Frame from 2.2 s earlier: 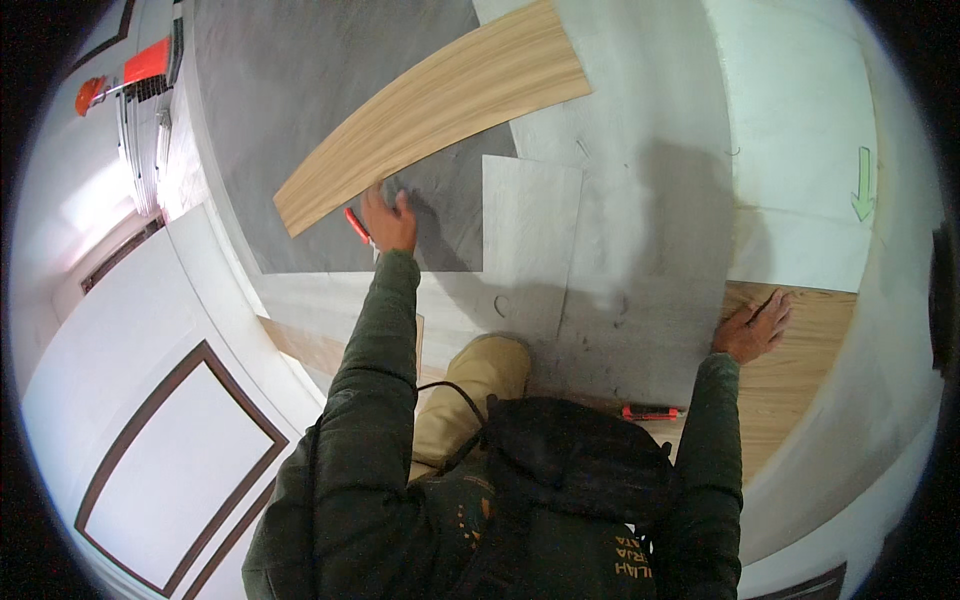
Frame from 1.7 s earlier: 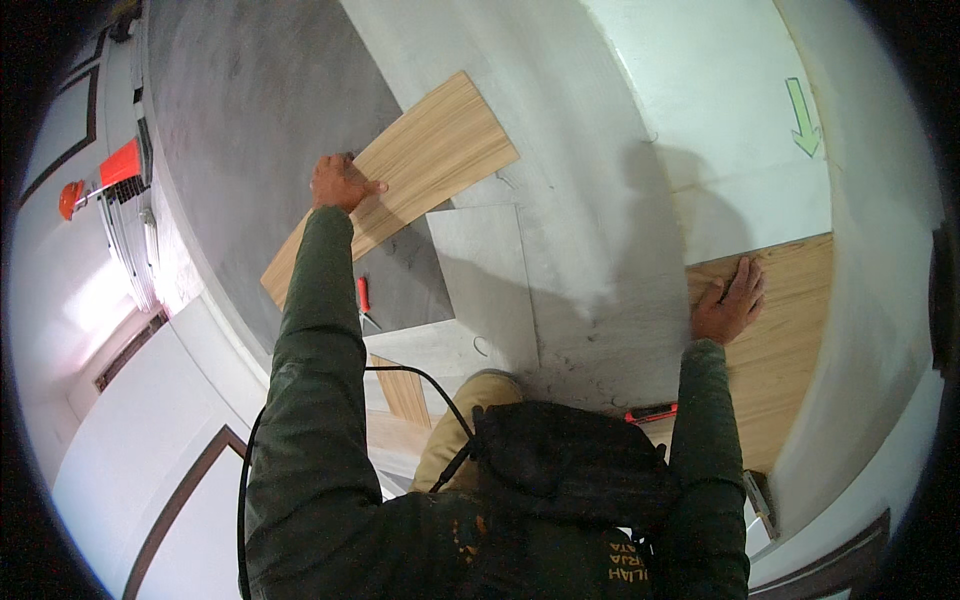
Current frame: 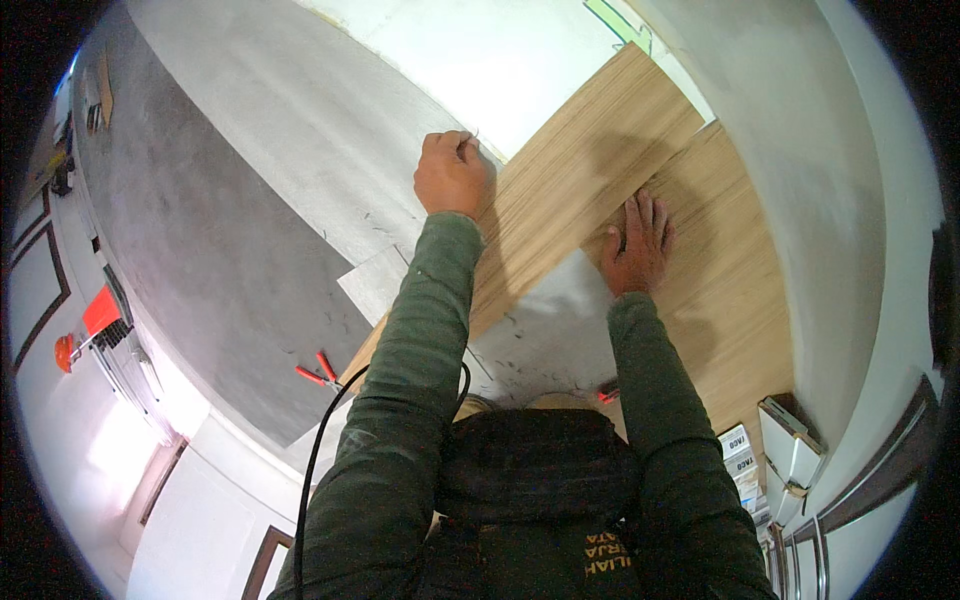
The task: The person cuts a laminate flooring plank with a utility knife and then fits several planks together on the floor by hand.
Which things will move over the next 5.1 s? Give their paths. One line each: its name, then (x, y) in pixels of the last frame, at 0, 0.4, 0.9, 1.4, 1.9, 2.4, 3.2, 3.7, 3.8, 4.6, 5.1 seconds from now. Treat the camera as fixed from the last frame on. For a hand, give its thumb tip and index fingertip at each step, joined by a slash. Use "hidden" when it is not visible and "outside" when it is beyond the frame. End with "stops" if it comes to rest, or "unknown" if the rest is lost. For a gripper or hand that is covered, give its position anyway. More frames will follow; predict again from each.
long wood-grain flooring plank: (528, 213) (525, 207) (527, 210) (513, 191) (515, 199) (516, 200) (510, 200) stops
left hand: (474, 142)/(464, 139) (370, 205)/(336, 197) (451, 280)/(416, 268) (424, 232)/(420, 206) (434, 230)/(430, 202) (434, 230)/(429, 200) (455, 241)/(428, 198) (455, 243)/(427, 200) (452, 245)/(424, 201) (441, 247)/(425, 203) (444, 249)/(424, 205)

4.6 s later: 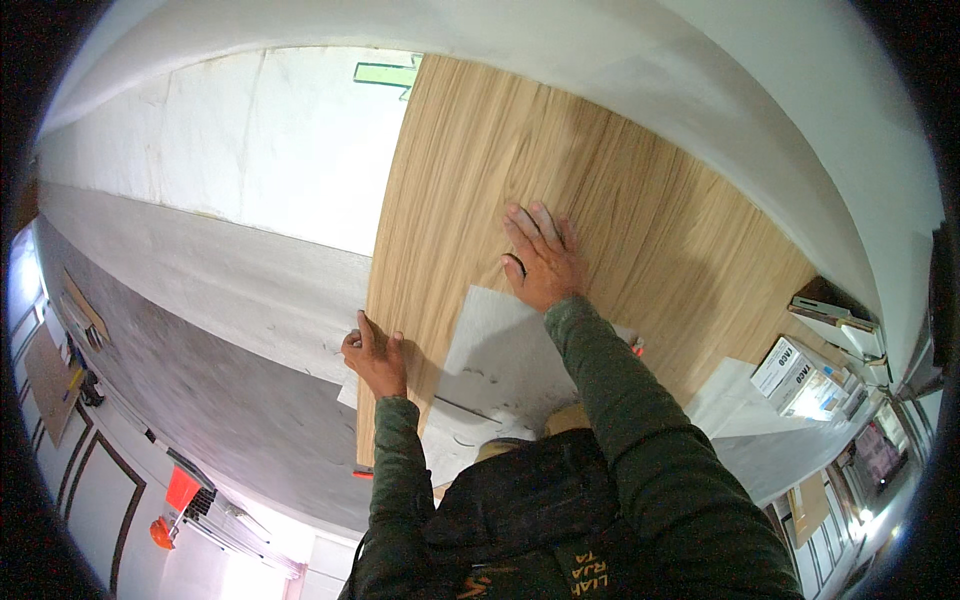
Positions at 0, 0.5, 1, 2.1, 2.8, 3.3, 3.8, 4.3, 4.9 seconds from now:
long wood-grain flooring plank: (420, 276) (422, 277) (427, 274) (422, 269) (427, 274) (423, 301) (423, 299) (428, 270) (420, 270)
left hand: (396, 337)/(361, 312) (399, 338)/(361, 314) (401, 336)/(358, 316) (398, 332)/(363, 306) (404, 334)/(372, 309) (405, 320)/(383, 293) (403, 317)/(381, 291) (394, 330)/(371, 302) (394, 332)/(365, 308)
right hand: (506, 261)/(508, 221) (510, 260)/(509, 221) (513, 258)/(513, 219) (511, 257)/(510, 219) (515, 251)/(516, 211) (521, 238)/(516, 200) (522, 230)/(516, 194) (520, 245)/(515, 206) (509, 254)/(506, 217)

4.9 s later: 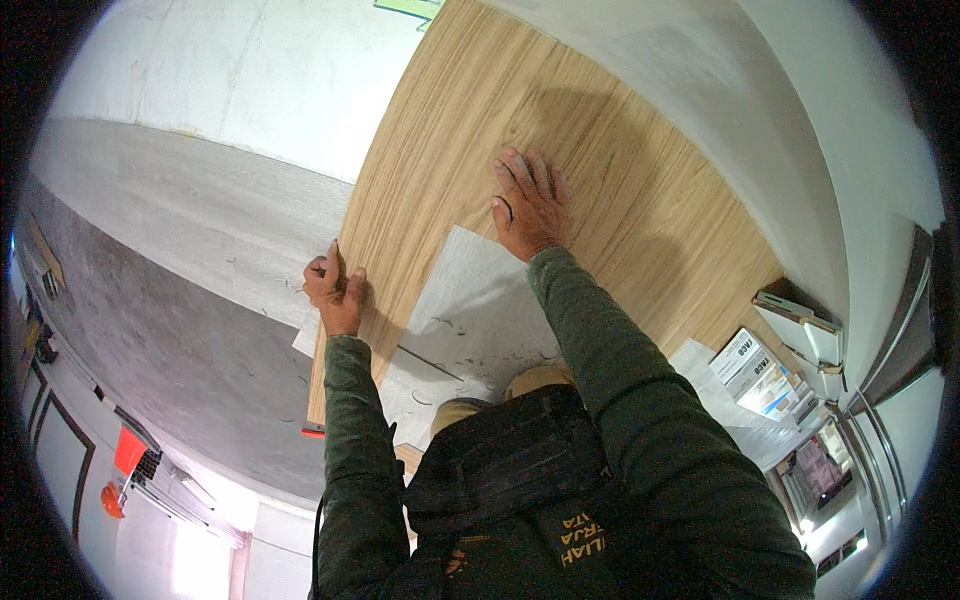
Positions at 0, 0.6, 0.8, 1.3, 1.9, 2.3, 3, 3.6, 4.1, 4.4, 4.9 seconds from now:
long wood-grain flooring plank: (401, 210) (408, 217) (407, 218) (407, 213) (405, 217) (404, 218) (408, 225) (399, 246) stops
left hand: (365, 272)/(338, 244) (369, 265)/(345, 240) (367, 260)/(345, 239) (364, 262)/(344, 238) (366, 256)/(345, 238) (370, 258)/(343, 241) (385, 247)/(351, 241) (387, 238)/(352, 239) stops
right hand: (498, 202)/(501, 165) (507, 197)/(507, 158) (508, 196)/(509, 158) (516, 189)/(526, 150) (516, 187)/(523, 148) (515, 189)/(522, 151) (523, 187)/(533, 148) (520, 182)/(528, 143) stops

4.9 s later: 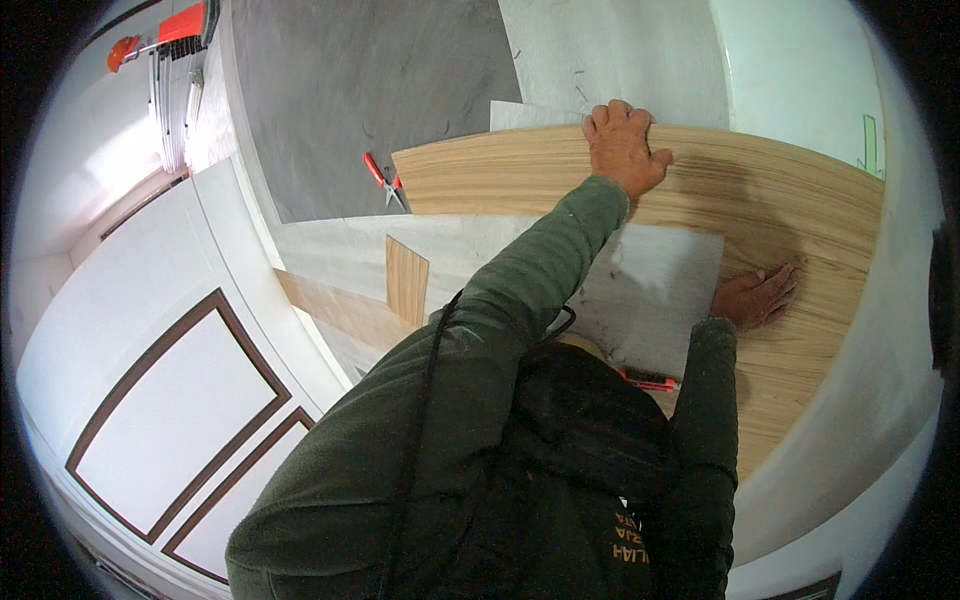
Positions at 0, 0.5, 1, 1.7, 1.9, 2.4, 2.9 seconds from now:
long wood-grain flooring plank: (667, 175) (692, 177) (691, 176) (695, 172) (692, 171) stops
left hand: (674, 159)/(649, 125) (663, 153)/(639, 121) (661, 152)/(634, 120) (654, 150)/(648, 113) (653, 148)/(648, 116) (653, 146)/(644, 113) (656, 143)/(644, 106)
right hand: (765, 270)/(792, 263) (758, 271)/(790, 264) (756, 269)/(785, 263) (746, 268)/(777, 261) (744, 268)/(776, 261) stops

